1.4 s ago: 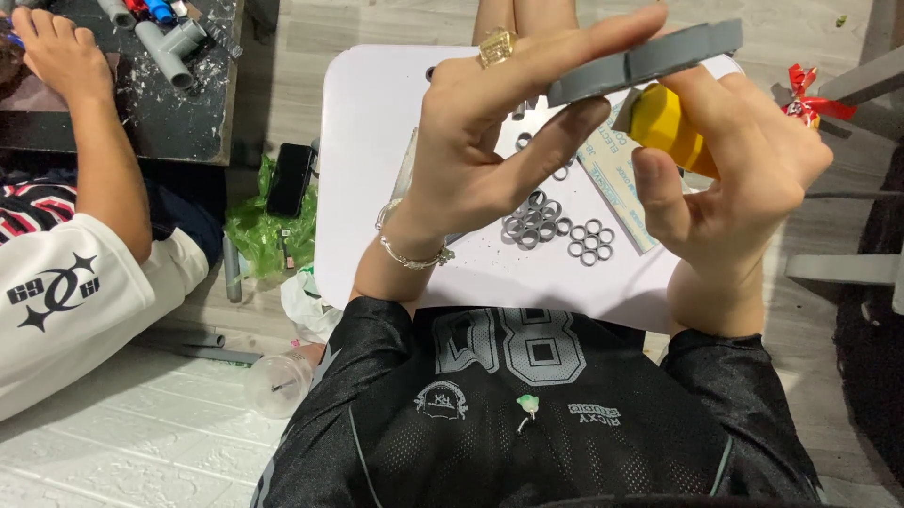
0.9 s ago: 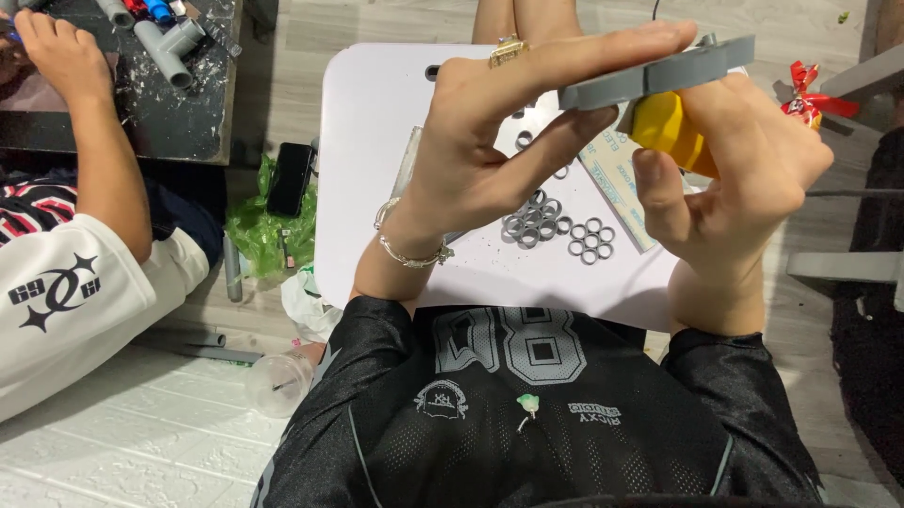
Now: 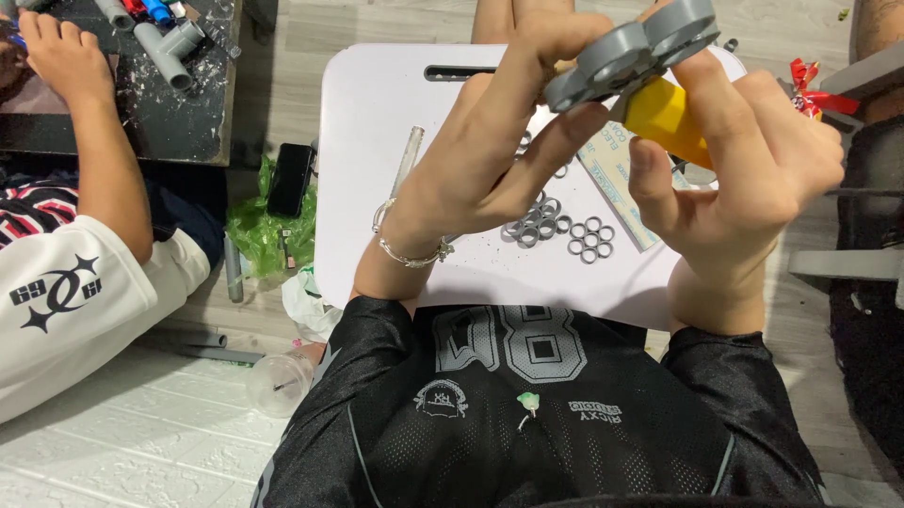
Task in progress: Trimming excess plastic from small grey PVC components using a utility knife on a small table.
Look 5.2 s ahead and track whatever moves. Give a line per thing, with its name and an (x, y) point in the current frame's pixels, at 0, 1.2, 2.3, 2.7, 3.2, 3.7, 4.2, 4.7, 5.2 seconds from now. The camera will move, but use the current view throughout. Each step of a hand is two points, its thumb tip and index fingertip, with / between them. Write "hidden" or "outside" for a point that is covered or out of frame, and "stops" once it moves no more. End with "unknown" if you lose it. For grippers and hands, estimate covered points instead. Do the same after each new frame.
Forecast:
grey PVC ring cluster: (631, 54) (626, 69) (615, 62) (594, 38) (622, 55) (629, 75) (620, 75) (606, 91) (615, 78)
yellow utility knife: (668, 123) (671, 105) (713, 109) (679, 124) (663, 123) (665, 122) (663, 119) (673, 124) (677, 131)
left hand: (603, 120)/(611, 45) (618, 124)/(606, 69) (627, 119)/(610, 46) (595, 96)/(585, 25) (580, 128)/(600, 42) (616, 136)/(602, 78) (625, 138)/(604, 73) (629, 135)/(605, 77) (611, 126)/(605, 60)
right hand: (629, 122)/(678, 45) (638, 103)/(707, 21) (657, 110)/(719, 23) (625, 126)/(671, 43) (618, 118)/(671, 44) (626, 124)/(676, 43) (625, 122)/(685, 38) (636, 118)/(691, 36) (637, 131)/(684, 45)

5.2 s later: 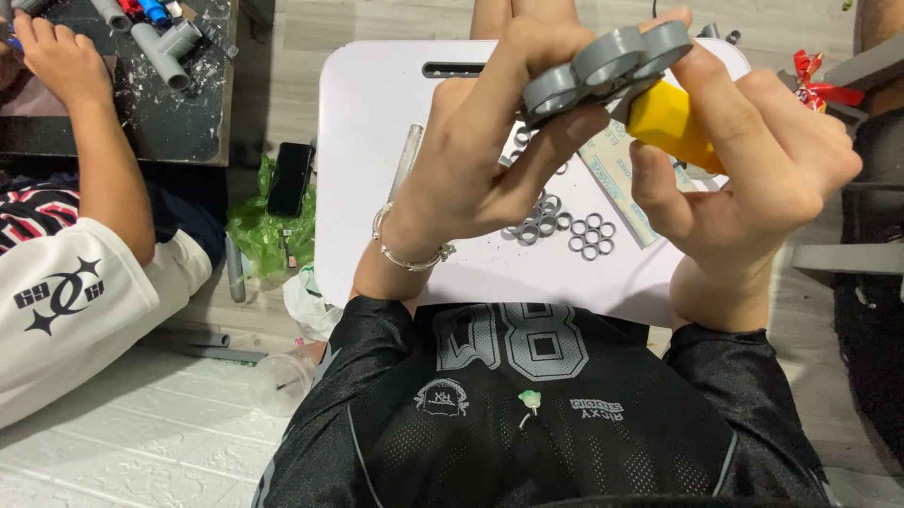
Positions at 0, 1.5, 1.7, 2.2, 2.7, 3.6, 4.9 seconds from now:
grey PVC ring cluster: (607, 75) (618, 81) (617, 77) (607, 70) (640, 80) (613, 90) (590, 110)
yellow utility knife: (672, 127) (669, 123) (667, 121) (660, 105) (693, 127) (672, 137) (734, 131)
left hand: (605, 122)/(596, 57) (617, 134)/(605, 80) (612, 127)/(599, 76) (608, 108)/(612, 43) (640, 134)/(648, 62) (623, 144)/(625, 78) (602, 153)/(597, 138)
right hand: (632, 127)/(679, 40) (629, 121)/(676, 43) (628, 117)/(683, 38) (629, 100)/(687, 24) (661, 121)/(717, 55) (639, 130)/(695, 81) (647, 126)/(649, 108)

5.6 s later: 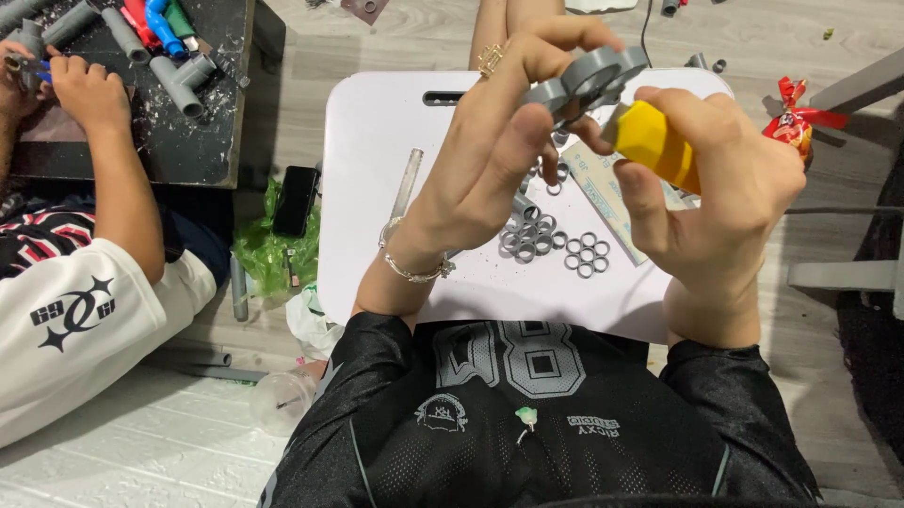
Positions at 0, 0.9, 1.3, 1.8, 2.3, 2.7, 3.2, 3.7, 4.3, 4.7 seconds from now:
grey PVC ring cluster: (585, 85) (596, 109) (596, 118) (596, 117) (591, 126) (588, 139) (579, 102) (584, 114) stops
yellow utility knife: (655, 145) (647, 153) (646, 161) (646, 164) (644, 172) (649, 180) (637, 161) stops
left hand: (543, 115)/(589, 95) (612, 163)/(589, 103) (621, 170)/(588, 116) (622, 172)/(586, 118) (623, 187)/(576, 132) (610, 189)/(572, 140) (603, 187)/(592, 99) (610, 171)/(601, 86) (610, 169)/(595, 95) (608, 166)/(597, 95)
right hand: (614, 146)/(645, 91) (603, 153)/(643, 93) (608, 158)/(649, 95) (606, 161)/(649, 97) (604, 177)/(644, 114) (614, 198)/(637, 129) (595, 164)/(632, 97) stops

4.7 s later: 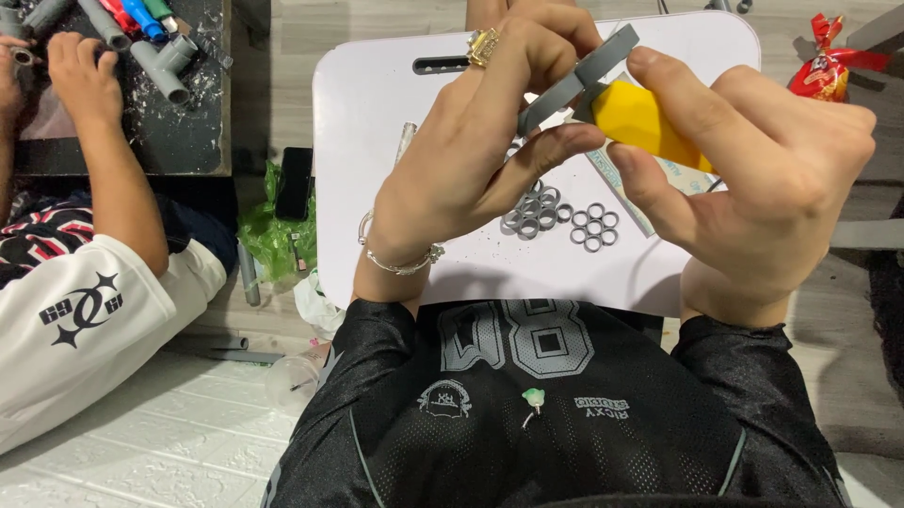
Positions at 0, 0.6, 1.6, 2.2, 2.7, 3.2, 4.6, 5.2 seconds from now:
grey PVC ring cluster: (578, 82) (576, 87) (561, 79) (570, 82) (570, 89) (567, 93) (556, 84) (561, 95)
yellow utility knife: (643, 123) (649, 121) (640, 123) (640, 127) (639, 128) (640, 127) (676, 143) (648, 139)
left hand: (607, 139)/(590, 58) (600, 133)/(578, 86) (598, 137)/(577, 70) (602, 143)/(584, 50) (599, 138)/(586, 66) (595, 140)/(581, 78) (539, 130)/(564, 71) (592, 173)/(564, 82)
right hand: (598, 132)/(637, 52) (617, 124)/(644, 56) (601, 121)/(635, 54) (603, 131)/(633, 60) (602, 133)/(630, 63) (602, 132)/(633, 61) (616, 156)/(645, 74) (596, 147)/(632, 71)

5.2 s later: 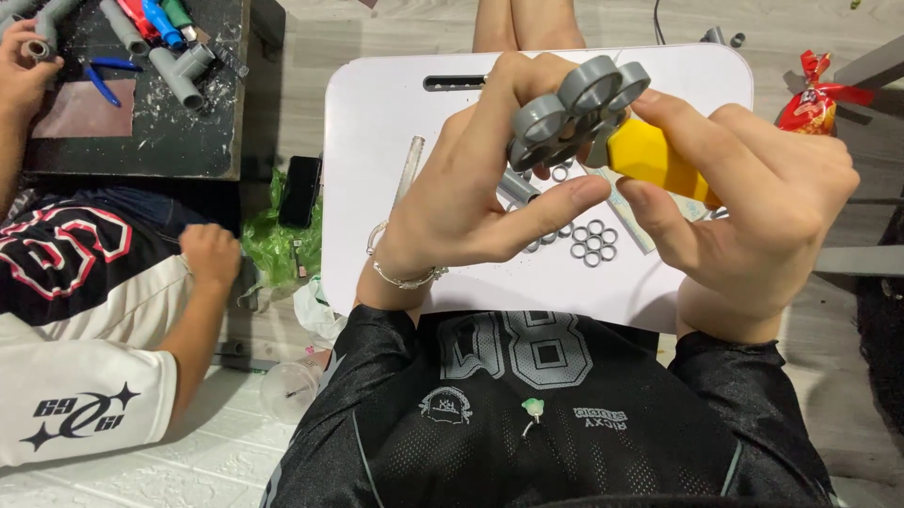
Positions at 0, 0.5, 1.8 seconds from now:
grey PVC ring cluster: (576, 113) (587, 113) (594, 126)
left hand: (602, 188)/(581, 101) (622, 188)/(581, 110) (618, 164)/(590, 131)
right hand: (606, 163)/(641, 93) (649, 168)/(635, 115) (612, 154)/(653, 87)

